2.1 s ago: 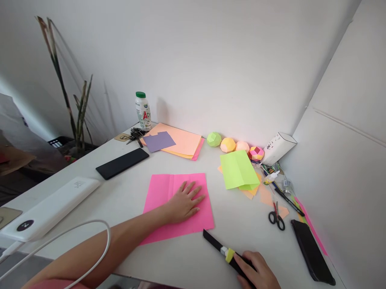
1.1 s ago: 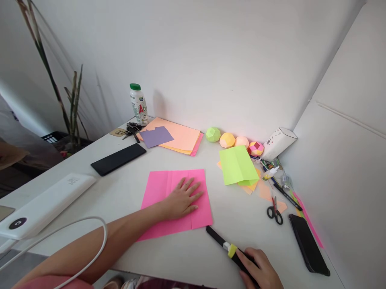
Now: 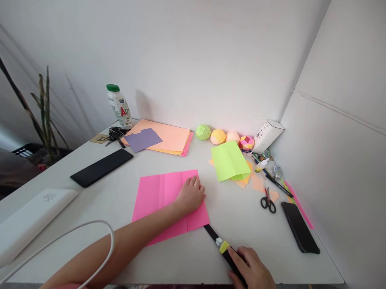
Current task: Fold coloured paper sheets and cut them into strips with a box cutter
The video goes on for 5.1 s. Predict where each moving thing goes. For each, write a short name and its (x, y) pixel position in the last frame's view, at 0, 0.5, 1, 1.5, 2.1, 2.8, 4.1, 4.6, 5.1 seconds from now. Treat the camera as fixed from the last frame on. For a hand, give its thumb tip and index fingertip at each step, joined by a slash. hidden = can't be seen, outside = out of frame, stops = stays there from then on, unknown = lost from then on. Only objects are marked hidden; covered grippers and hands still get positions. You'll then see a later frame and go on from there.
black and yellow box cutter: (226, 251) (225, 251) (224, 251) (225, 252) (224, 250) hidden (223, 238) (222, 230) (221, 227)
left hand: (204, 194)/(201, 188) (208, 203)/(204, 191) (210, 208)/(206, 190) (211, 209)/(205, 189) (208, 209)/(203, 196) (210, 210)/(206, 189) unknown

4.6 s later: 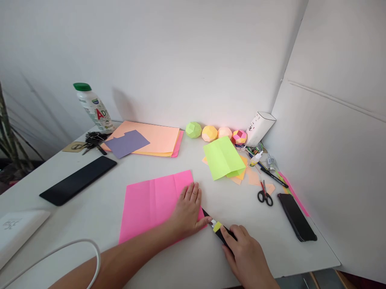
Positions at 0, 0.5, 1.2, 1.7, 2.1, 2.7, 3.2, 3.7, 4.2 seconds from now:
black and yellow box cutter: (220, 230) (219, 228) (217, 220) (212, 209) (208, 197) (204, 182) (214, 189) (215, 187) (216, 186)
pink paper sheet: (161, 210) (164, 214) (166, 213) (166, 213) (166, 213) (166, 213) (166, 213) (166, 213) (168, 217)
left hand: (210, 217)/(202, 190) (201, 205)/(201, 191) (201, 207)/(197, 179) (203, 210)/(194, 177) (202, 209)/(194, 177) (201, 207)/(194, 176) (198, 192)/(190, 172) (182, 184)/(175, 167) (178, 178)/(177, 181)
right hand: (229, 242)/(220, 227) (229, 240)/(219, 225) (226, 232)/(216, 218) (219, 219)/(212, 205) (212, 206)/(208, 194) (206, 190)/(203, 180) (220, 196)/(213, 186) (220, 194)/(214, 184) (220, 193)/(215, 183)

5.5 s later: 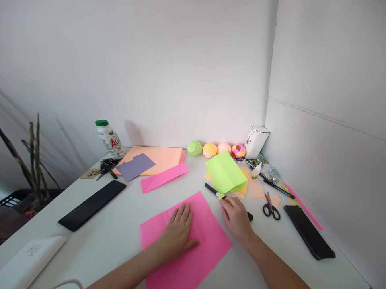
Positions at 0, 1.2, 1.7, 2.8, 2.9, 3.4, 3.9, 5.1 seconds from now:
black and yellow box cutter: (226, 200) (228, 201) (228, 201) (228, 201) (228, 201) (228, 201) (226, 200) (244, 274)
pink paper sheet: (182, 239) (176, 247) (177, 248) (173, 238) stops
right hand: (224, 207)/(218, 201) (197, 253)/(192, 240) (196, 251)/(193, 237) (204, 264)/(203, 260) (207, 275)/(206, 271) (218, 267)/(214, 274) (233, 216)/(232, 204) outside/(256, 274)

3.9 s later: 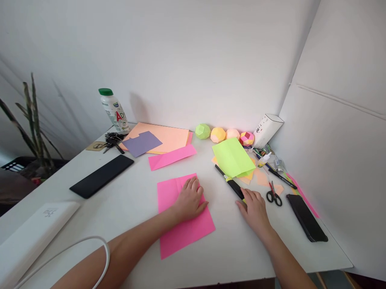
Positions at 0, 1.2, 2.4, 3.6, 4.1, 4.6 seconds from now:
black and yellow box cutter: (233, 185) (247, 248) (240, 255) (228, 228) (226, 222) (222, 209)
left hand: (207, 201)/(200, 193) (207, 202)/(201, 190) (208, 205)/(202, 188) (213, 211)/(203, 186) (209, 207)/(203, 187) (208, 209)/(200, 182)
right hand: (239, 200)/(238, 189) (268, 268)/(258, 249) (261, 286)/(248, 261) (245, 245)/(233, 231) (241, 238)/(230, 224) (236, 223)/(225, 213)

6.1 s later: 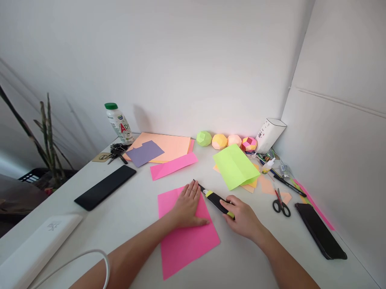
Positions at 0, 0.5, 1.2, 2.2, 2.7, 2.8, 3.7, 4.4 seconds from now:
black and yellow box cutter: (215, 200) (218, 202) (222, 196) (228, 187) (231, 189) stops
pink paper sheet: (186, 229) (186, 229) (186, 229) (193, 228) (204, 220) (204, 220) (196, 227) (194, 228)
pink paper strip: hidden hidden (195, 200) (162, 164) stops
left hand: (209, 221)/(201, 187) (201, 201)/(195, 181) (182, 181)/(180, 171) (191, 234)/(195, 194) (204, 227)/(201, 212) (202, 219)/(201, 213) (184, 192)/(182, 183) (197, 207)/(198, 202)
right hand: (226, 212)/(218, 201) (231, 214)/(221, 204) (235, 208)/(228, 197) (240, 200)/(233, 192) (226, 212)/(222, 198) (226, 216)/(220, 202) (212, 259)/(200, 235) (199, 251)/(203, 233)

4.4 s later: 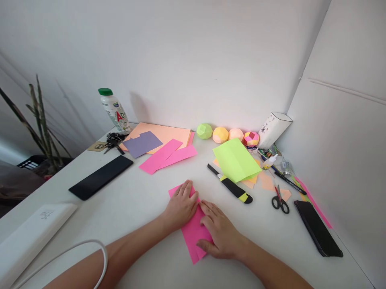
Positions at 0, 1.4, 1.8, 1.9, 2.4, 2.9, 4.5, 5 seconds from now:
black and yellow box cutter: (230, 185) (230, 185) (240, 198) (247, 233) (254, 265) (252, 266) hidden (240, 268)
left hand: (196, 201)/(197, 196) (195, 199)/(197, 194) (194, 196)/(197, 193) (193, 197)/(197, 193) (191, 197)/(196, 193) (192, 196)/(195, 196) (214, 238)/(207, 201) (214, 242)/(208, 201)
right hand: (196, 245)/(200, 227) (236, 197)/(235, 189) (252, 212)/(248, 201) (265, 248)/(258, 232) (279, 285)/(267, 262) (278, 286)/(266, 262) unknown

